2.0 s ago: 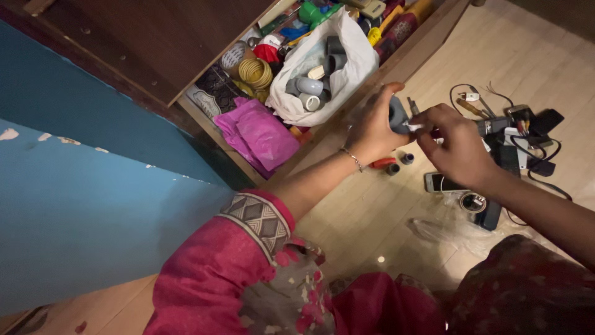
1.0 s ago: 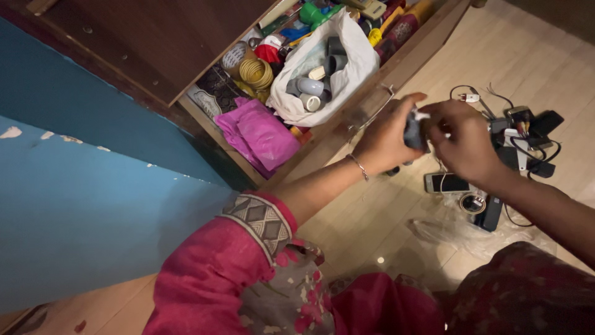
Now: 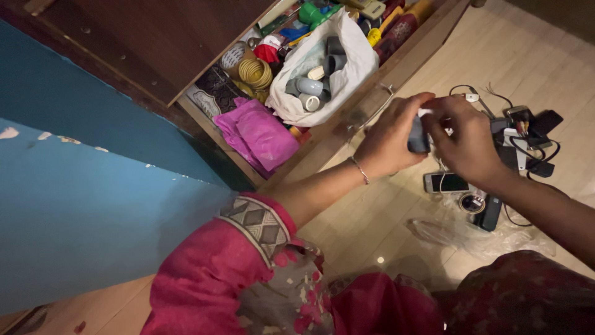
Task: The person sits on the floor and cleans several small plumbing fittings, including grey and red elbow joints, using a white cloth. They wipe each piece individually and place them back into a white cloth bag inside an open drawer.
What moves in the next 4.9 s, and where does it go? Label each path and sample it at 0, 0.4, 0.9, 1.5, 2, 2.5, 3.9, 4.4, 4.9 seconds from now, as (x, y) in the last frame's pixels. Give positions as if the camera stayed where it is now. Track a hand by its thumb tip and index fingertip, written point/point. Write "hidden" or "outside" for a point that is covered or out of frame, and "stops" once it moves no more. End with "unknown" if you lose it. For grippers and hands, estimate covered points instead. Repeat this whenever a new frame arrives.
grey T-shaped pipe fitting: (418, 133) (398, 110) (398, 111) (397, 114) (411, 130) (407, 158) (392, 150) (403, 150) (402, 160)
small white cloth: (424, 113) (411, 123) (411, 118) (413, 119) (413, 136) (413, 151) (405, 161) (413, 161) (421, 159)
left hand: (426, 151)/(431, 96) (406, 132)/(396, 81) (406, 133)/(397, 84) (400, 139)/(402, 83) (421, 159)/(404, 106) (409, 155)/(413, 139) (369, 141)/(399, 142) (390, 142)/(413, 148) (387, 148)/(404, 155)
right hand: (431, 121)/(428, 105) (422, 131)/(414, 121) (419, 127)/(416, 122) (420, 128)/(417, 120) (431, 128)/(429, 123) (421, 158)/(419, 149) (403, 177)/(405, 167) (413, 174)/(419, 168) (422, 166)/(430, 165)

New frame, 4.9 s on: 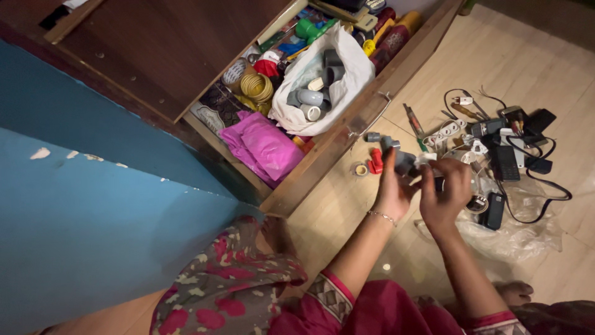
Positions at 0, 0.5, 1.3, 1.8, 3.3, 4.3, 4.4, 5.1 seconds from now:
grey T-shaped pipe fitting: (405, 164) (421, 167) (396, 167) (403, 171) (373, 157) (389, 162) (397, 162) (400, 158)
small white cloth: (425, 160) (436, 163) (420, 172) (411, 176) hidden hidden hidden hidden
left hand: (391, 153)/(407, 159) (410, 157)/(419, 157) (380, 154)/(403, 160) (393, 156)/(400, 158) (372, 156)/(373, 141) (386, 169)/(391, 137) (393, 166)/(400, 142) (399, 163)/(403, 140)
right hand: (426, 166)/(433, 166) (446, 156)/(448, 156) (404, 173)/(406, 167) (404, 187)/(398, 173) (391, 177)/(381, 150) (413, 169)/(398, 143) (419, 164)/(413, 140) (413, 167)/(409, 152)

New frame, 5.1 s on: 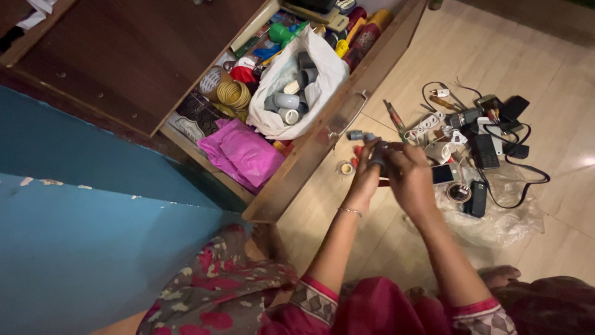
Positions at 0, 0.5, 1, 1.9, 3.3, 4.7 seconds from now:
grey T-shaped pipe fitting: (378, 155) (370, 156) (390, 169) (381, 158) (390, 156) (402, 156)
left hand: (378, 161)/(380, 138) (376, 166)/(359, 141) (396, 184)/(387, 143) (393, 175)/(379, 147) (400, 173)/(389, 147) (408, 180)/(388, 151)
right hand: (389, 164)/(384, 150) (382, 177)/(373, 168) (399, 170)/(391, 159) (389, 169)/(383, 153) (407, 158)/(403, 146) (420, 144)/(414, 137)

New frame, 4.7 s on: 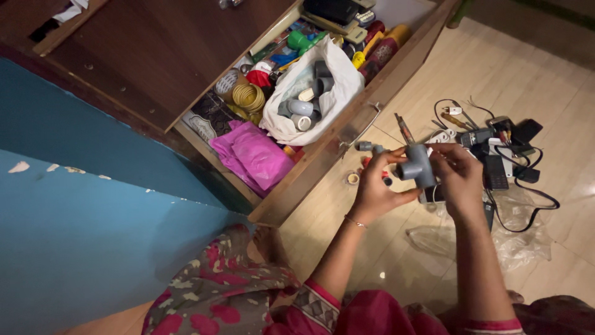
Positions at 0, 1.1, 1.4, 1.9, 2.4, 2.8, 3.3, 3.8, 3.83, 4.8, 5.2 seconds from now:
grey T-shaped pipe fitting: (417, 166) (385, 159) (386, 162) (385, 163) (391, 157) (400, 116) (400, 151) (387, 132) (387, 131) (397, 119) (393, 125)
small white cloth: (430, 152) (403, 153) (406, 172) (409, 176) (403, 173) (452, 130) (419, 138) (398, 133) (398, 132) (413, 120) (406, 122)
left hand: (421, 190)/(403, 160) (396, 163)/(378, 153) (397, 167)/(383, 150) (396, 171)/(383, 150) (395, 155)/(396, 149) (414, 129)/(404, 111) (409, 166)/(403, 139) (399, 146)/(395, 119) (400, 144)/(395, 118) (398, 133)/(402, 103) (401, 140)/(399, 107)
right hand: (435, 155)/(430, 147) (409, 166)/(406, 155) (405, 185)/(402, 161) (405, 188)/(403, 169) (402, 179)/(405, 165) (438, 122)/(445, 119) (413, 146)/(420, 131) (406, 135)/(408, 126) (406, 135)/(406, 125) (405, 131)/(391, 126) (400, 140)/(389, 127)

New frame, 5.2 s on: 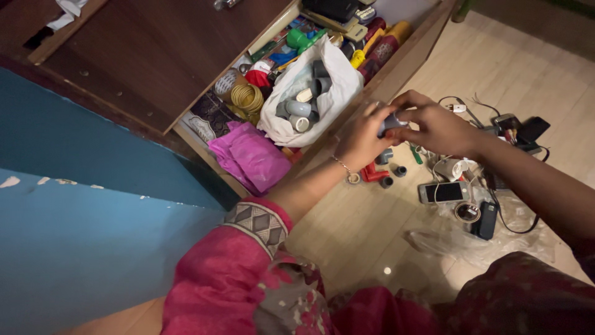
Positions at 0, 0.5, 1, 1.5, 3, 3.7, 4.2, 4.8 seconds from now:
grey T-shaped pipe fitting: (390, 124) (380, 127) (373, 137) (368, 135) (386, 126) (393, 126) (381, 132) (377, 134)
small white cloth: (403, 121) (396, 126) (387, 137) (394, 125) (392, 121) (399, 108) (385, 125) hidden
left hand: (398, 139)/(396, 106) (388, 137)/(388, 109) (383, 149)/(381, 122) (373, 124)/(364, 134) (391, 133)/(390, 137) (394, 133)/(386, 141) (387, 139)/(384, 139) (385, 139)/(385, 127)
right hand: (397, 139)/(386, 126) (386, 143)/(388, 123) (390, 150)/(384, 136) (391, 134)/(387, 120) (401, 132)/(393, 111) (406, 118)/(403, 103) (390, 135)/(391, 121) (389, 140)/(383, 124)

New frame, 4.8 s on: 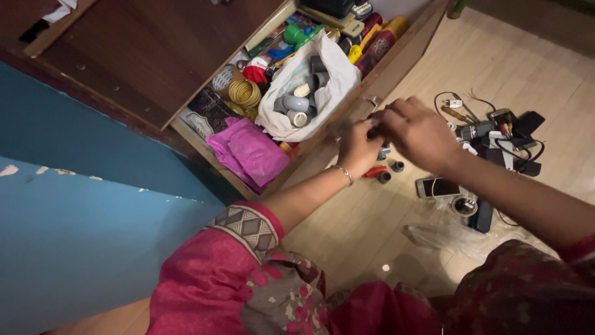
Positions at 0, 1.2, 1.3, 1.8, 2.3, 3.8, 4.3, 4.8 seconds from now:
grey T-shaped pipe fitting: (375, 129) (386, 97) (386, 92) (364, 136) (375, 142) (387, 143) (392, 142) (387, 148)
left hand: (382, 135)/(382, 122) (377, 97)/(388, 114) (375, 90)/(385, 95) (357, 142)/(363, 138) (377, 155)/(385, 149) (376, 154)/(400, 150) (386, 156)/(406, 154) (381, 157)/(394, 149)
right hand: (386, 134)/(380, 119) (392, 125)/(384, 99) (399, 126)/(383, 101) (376, 157)/(367, 134) (394, 157)/(399, 139) (387, 167)/(387, 152) (389, 170)/(388, 149) (405, 160)/(405, 140)

